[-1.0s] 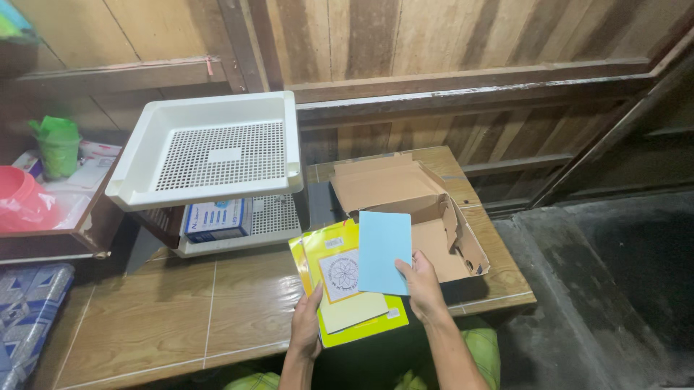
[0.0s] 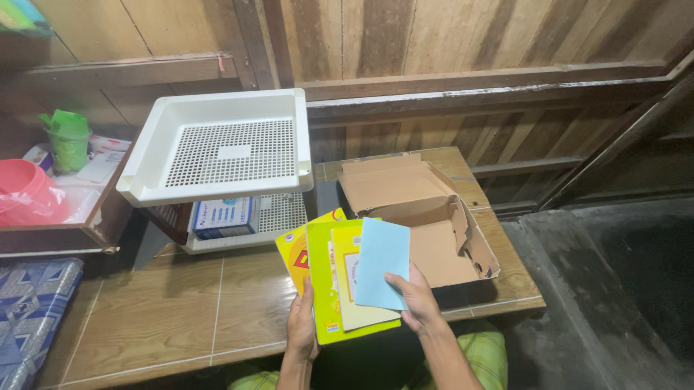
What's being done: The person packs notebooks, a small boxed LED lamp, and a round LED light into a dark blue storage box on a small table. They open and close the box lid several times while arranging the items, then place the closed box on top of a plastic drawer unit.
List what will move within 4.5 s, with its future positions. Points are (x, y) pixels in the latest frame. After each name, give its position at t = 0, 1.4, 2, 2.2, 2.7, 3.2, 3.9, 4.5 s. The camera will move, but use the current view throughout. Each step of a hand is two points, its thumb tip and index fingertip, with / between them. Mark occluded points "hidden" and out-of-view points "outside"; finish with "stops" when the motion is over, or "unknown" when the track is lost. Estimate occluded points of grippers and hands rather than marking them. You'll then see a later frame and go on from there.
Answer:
stack of blue and yellow notebooks: (349, 276) (354, 275) (332, 277) (342, 281) (394, 250) (418, 249) (413, 260) (416, 264)
left hand: (309, 283)/(326, 277) (300, 277)/(325, 271) (328, 285)/(308, 261) (330, 289)/(316, 257) (365, 261)/(352, 242) (392, 242)/(369, 222) (385, 267)/(362, 238) (355, 195)/(342, 209)
right hand: (386, 276)/(385, 256) (402, 265)/(391, 254) (354, 279)/(375, 228) (362, 276)/(363, 246) (416, 260)/(430, 237) (447, 243)/(449, 229) (445, 257)/(450, 240) (452, 182)/(468, 178)

